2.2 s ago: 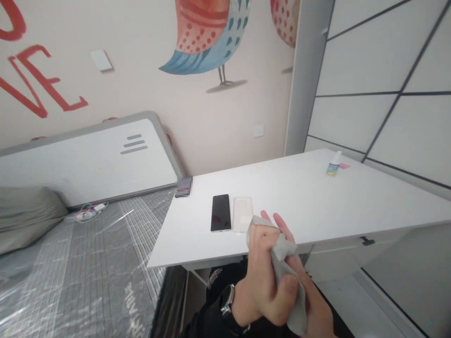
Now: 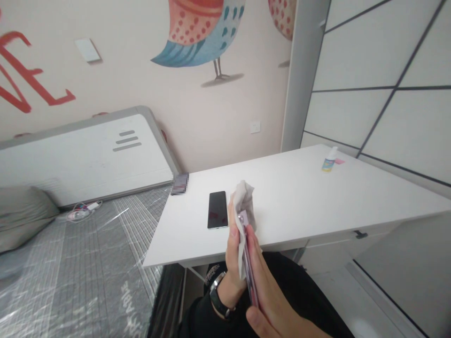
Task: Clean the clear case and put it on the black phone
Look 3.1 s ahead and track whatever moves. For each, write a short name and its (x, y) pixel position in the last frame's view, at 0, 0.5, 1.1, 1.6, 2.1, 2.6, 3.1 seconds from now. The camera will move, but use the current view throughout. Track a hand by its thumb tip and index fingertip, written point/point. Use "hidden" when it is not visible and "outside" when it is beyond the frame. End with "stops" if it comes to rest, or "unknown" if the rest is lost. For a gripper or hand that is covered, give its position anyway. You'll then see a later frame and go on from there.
lilac smartphone with black screen: (249, 260) (260, 248) (271, 236) (256, 239) (268, 251) (259, 237) (261, 240)
grey cleaning cloth: hidden (272, 245) (269, 262) (249, 251) (244, 237) (240, 247) (250, 256)

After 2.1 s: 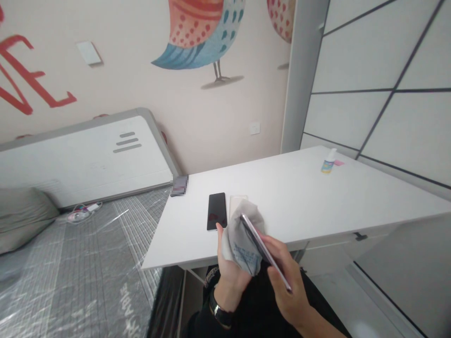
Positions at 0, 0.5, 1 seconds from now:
lilac smartphone with black screen: (266, 253) (258, 240) (259, 243)
grey cleaning cloth: (243, 239) (239, 249) (249, 259)
left hand: (221, 222)/(242, 225) (229, 221)/(245, 218) (242, 226)/(259, 225)
right hand: (266, 268)/(256, 238) (278, 232)/(276, 231) (275, 239)/(266, 232)

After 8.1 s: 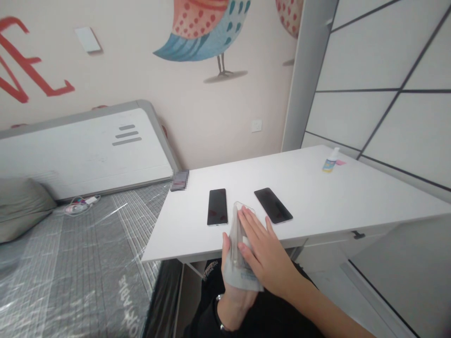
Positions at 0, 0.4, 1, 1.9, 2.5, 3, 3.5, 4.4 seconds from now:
clear phone case: (243, 239) (243, 244) (243, 241) (241, 239) (238, 248) (239, 249) (242, 246) (253, 225)
grey cleaning cloth: (238, 255) (233, 246) (234, 243) (233, 243) (229, 250) (229, 252) (233, 251) (245, 255)
left hand: (225, 232)/(243, 216) (224, 230)/(243, 215) (229, 230)/(243, 221) (229, 229)/(241, 214) (223, 239)/(232, 225) (226, 244)/(231, 230) (225, 233)/(243, 222) (238, 233)/(249, 222)
right hand: (239, 245)/(237, 213) (238, 254)/(239, 220) (240, 254)/(240, 221) (240, 252)/(239, 221) (235, 253)/(233, 224) (237, 257)/(234, 227) (240, 256)/(240, 222) (256, 222)/(255, 222)

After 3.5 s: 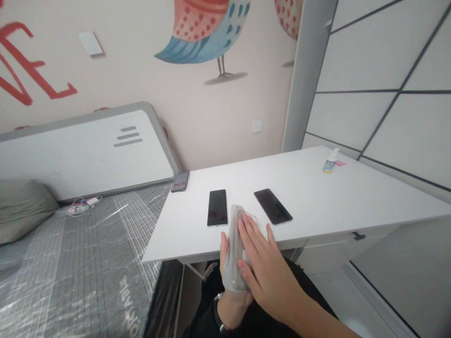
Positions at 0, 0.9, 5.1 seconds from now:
clear phone case: (242, 247) (252, 226) (278, 223)
grey cleaning cloth: (233, 252) (245, 256) (259, 240)
left hand: (225, 234)/(242, 223) (238, 234)/(249, 223) (304, 306)/(270, 226)
right hand: (239, 257)/(239, 223) (256, 223)/(254, 223) (297, 220)/(255, 216)

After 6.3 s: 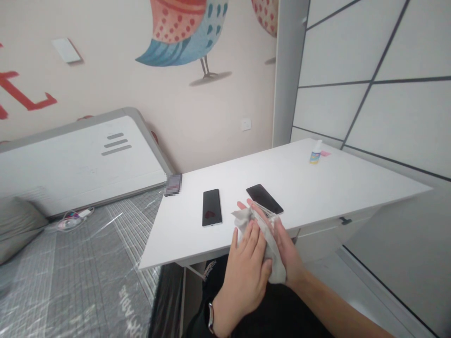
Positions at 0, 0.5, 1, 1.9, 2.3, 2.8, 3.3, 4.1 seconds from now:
clear phone case: (267, 220) (268, 221) (245, 247) (247, 241) (246, 239) (255, 231) stops
grey cleaning cloth: (260, 239) (261, 240) (238, 256) (244, 253) (243, 253) (236, 245) (238, 249) (240, 251)
left hand: (265, 259)/(266, 231) (266, 255)/(270, 224) (245, 256)/(257, 246) (248, 241)/(247, 239) (247, 241)/(244, 236) (227, 235)/(227, 230) (228, 237)/(227, 232) (228, 239)/(226, 232)
right hand: (277, 215)/(250, 204) (277, 215)/(254, 197) (248, 252)/(224, 229) (261, 224)/(250, 216) (253, 224)/(252, 228) (259, 216)/(261, 221) stops

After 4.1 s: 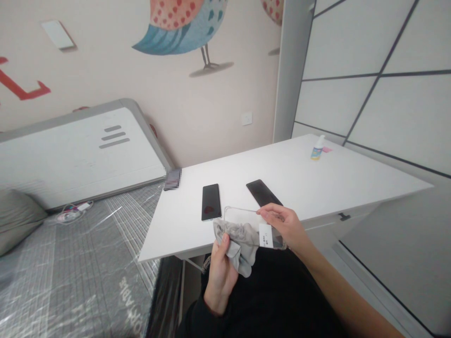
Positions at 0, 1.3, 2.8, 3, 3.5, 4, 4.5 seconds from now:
clear phone case: (254, 228) (247, 229) (258, 218) (265, 205) (245, 198) (232, 197) (235, 198)
grey cleaning cloth: (239, 244) (234, 244) hidden (251, 222) (250, 231) (223, 211) (236, 224)
right hand: (259, 212)/(258, 218) (255, 216)/(255, 221) (264, 216)/(261, 221) (271, 211)/(255, 212) (262, 229)/(251, 196) (235, 229)/(228, 207) (257, 215)/(249, 207)

